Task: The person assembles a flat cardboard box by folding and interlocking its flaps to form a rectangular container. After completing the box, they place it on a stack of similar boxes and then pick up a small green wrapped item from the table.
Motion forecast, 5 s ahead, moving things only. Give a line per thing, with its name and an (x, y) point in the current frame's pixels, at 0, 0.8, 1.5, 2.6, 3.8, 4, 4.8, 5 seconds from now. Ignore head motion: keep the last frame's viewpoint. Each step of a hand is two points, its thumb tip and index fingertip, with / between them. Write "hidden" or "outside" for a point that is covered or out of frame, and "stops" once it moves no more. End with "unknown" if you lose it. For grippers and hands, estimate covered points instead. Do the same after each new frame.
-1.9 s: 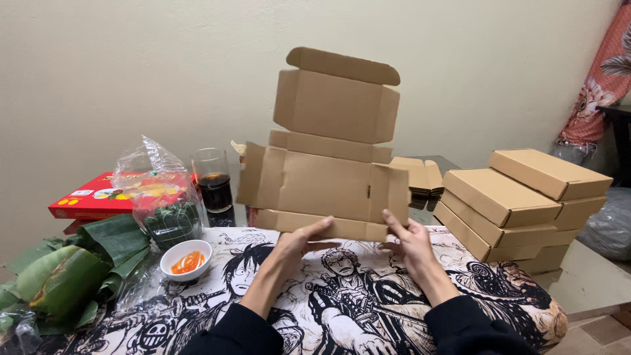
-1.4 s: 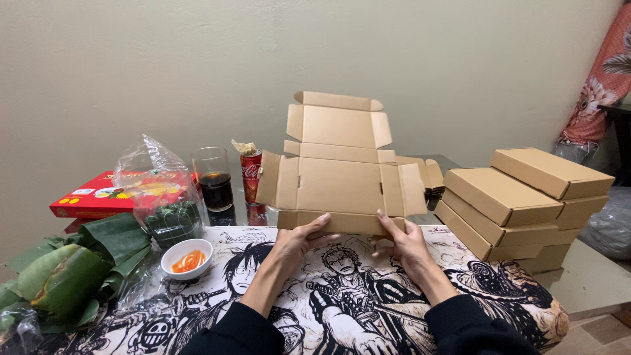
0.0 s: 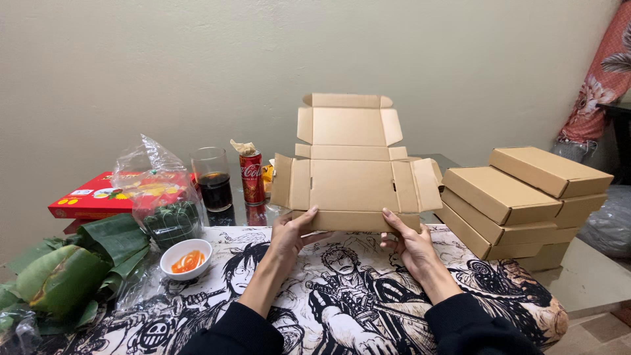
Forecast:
left hand: (319, 212)/(315, 215) (316, 213)/(306, 210) (317, 215)/(307, 216) (301, 201)/(302, 213) (312, 212)/(304, 214) (310, 210)/(302, 213) (326, 214)/(312, 214) (329, 216)/(317, 215)
right hand: (384, 217)/(390, 220) (379, 220)/(380, 220) (384, 215)/(387, 215) (393, 209)/(397, 221) (405, 208)/(410, 218) (404, 209)/(408, 219) (393, 212)/(399, 219) (385, 216)/(388, 217)

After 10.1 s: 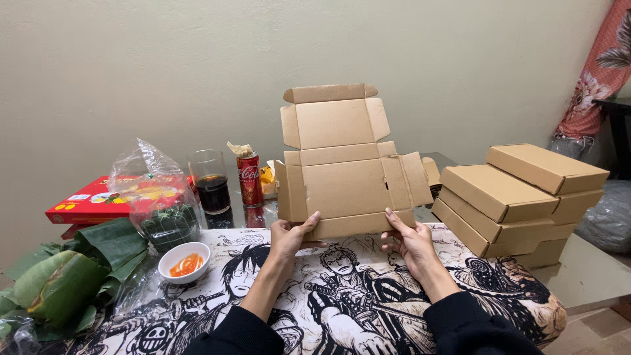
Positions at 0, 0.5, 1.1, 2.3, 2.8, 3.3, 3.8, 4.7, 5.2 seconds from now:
unfolded brown cardboard box: (340, 162) (339, 163) (332, 159) (349, 167) (355, 169) (351, 171) (347, 170) (336, 166) (341, 166)
left hand: (322, 218)/(313, 219) (319, 216)/(310, 217) (315, 213)/(306, 215) (324, 220)/(317, 221) (313, 216)/(328, 213) (325, 223)/(325, 212) (330, 228)/(321, 216) (321, 222)/(312, 214) (320, 227)/(312, 217)
right hand: (386, 213)/(388, 220) (386, 213)/(387, 219) (408, 206)/(393, 213) (396, 209)/(395, 220) (401, 207)/(398, 217) (397, 207)/(394, 218) (392, 208)/(389, 217) (382, 205)/(390, 206) (383, 210)/(396, 209)

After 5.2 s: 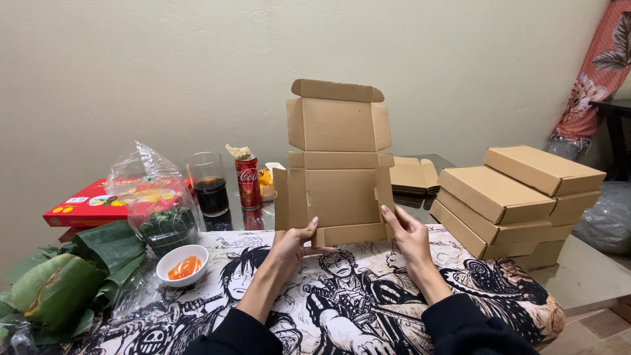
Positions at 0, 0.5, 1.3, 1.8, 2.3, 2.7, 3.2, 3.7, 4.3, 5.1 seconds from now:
unfolded brown cardboard box: (340, 169) (347, 172) (347, 172) (348, 173) (342, 175) (341, 175) (345, 182) (344, 185) (346, 181) (339, 182)
left hand: (320, 229)/(311, 219) (322, 229)/(317, 220) (324, 227)/(319, 218) (320, 226)/(309, 215) (317, 225)/(310, 216) (317, 223)/(310, 218) (311, 217)/(301, 215) (331, 228)/(307, 201) (317, 206)/(301, 199) (309, 218)/(301, 201)
right hand: (382, 212)/(395, 211) (389, 217)/(401, 205) (392, 207)/(395, 202) (388, 210)/(387, 208) (385, 214)/(393, 206) (374, 225)/(396, 202) (416, 208)/(409, 228) (409, 206)/(406, 227) (405, 207)/(400, 214) (401, 207)/(401, 210)

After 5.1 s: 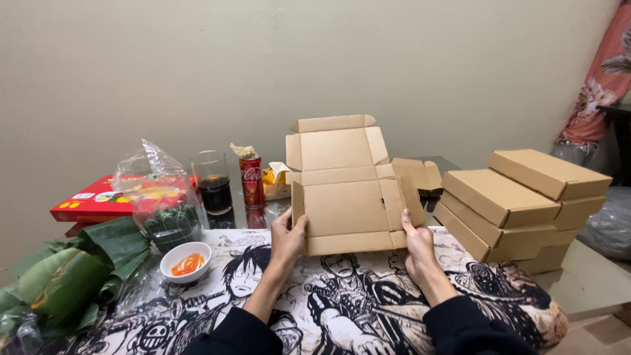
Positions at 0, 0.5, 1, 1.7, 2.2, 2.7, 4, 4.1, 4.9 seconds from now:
unfolded brown cardboard box: (341, 182) (333, 185) (329, 190) (340, 212) (343, 217) (341, 216) (343, 219) (342, 219) (343, 231)
left hand: (310, 218)/(303, 201) (293, 211)/(292, 207) (304, 212)/(294, 207) (312, 231)/(308, 220) (308, 235)/(309, 226) (308, 238)/(309, 227) (302, 241)/(303, 212) (302, 238)/(301, 211) (305, 228)/(301, 233)
right hand: (403, 209)/(402, 212) (386, 216)/(388, 217) (393, 204)/(383, 213) (390, 223)/(395, 211) (383, 231)/(377, 208) (391, 228)/(384, 202) (392, 222)/(392, 208) (391, 223)/(391, 210) (402, 209)/(396, 207)

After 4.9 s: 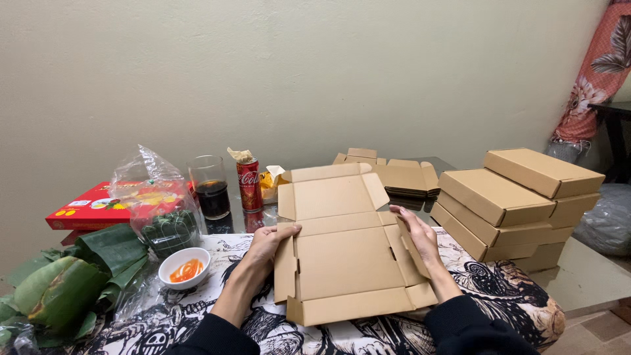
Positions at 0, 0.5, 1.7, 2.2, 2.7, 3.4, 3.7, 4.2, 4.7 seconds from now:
unfolded brown cardboard box: (342, 232) (342, 236) (341, 241) (340, 239) (337, 256) (343, 274) stops
left hand: (304, 229)/(300, 234) (304, 236)/(301, 239) (303, 237)/(300, 236) (279, 203)/(294, 226) (297, 215)/(294, 223) (308, 227)/(311, 231) (309, 230)/(313, 235) (302, 217)/(307, 221) (304, 236)/(303, 233)
right hand: (400, 208)/(394, 206) (399, 206)/(394, 202) (388, 204)/(384, 209) (393, 219)/(384, 216) (376, 216)/(375, 214) (382, 220)/(385, 218) (383, 226)/(381, 209) (383, 228)/(384, 208) (383, 225)/(376, 205)

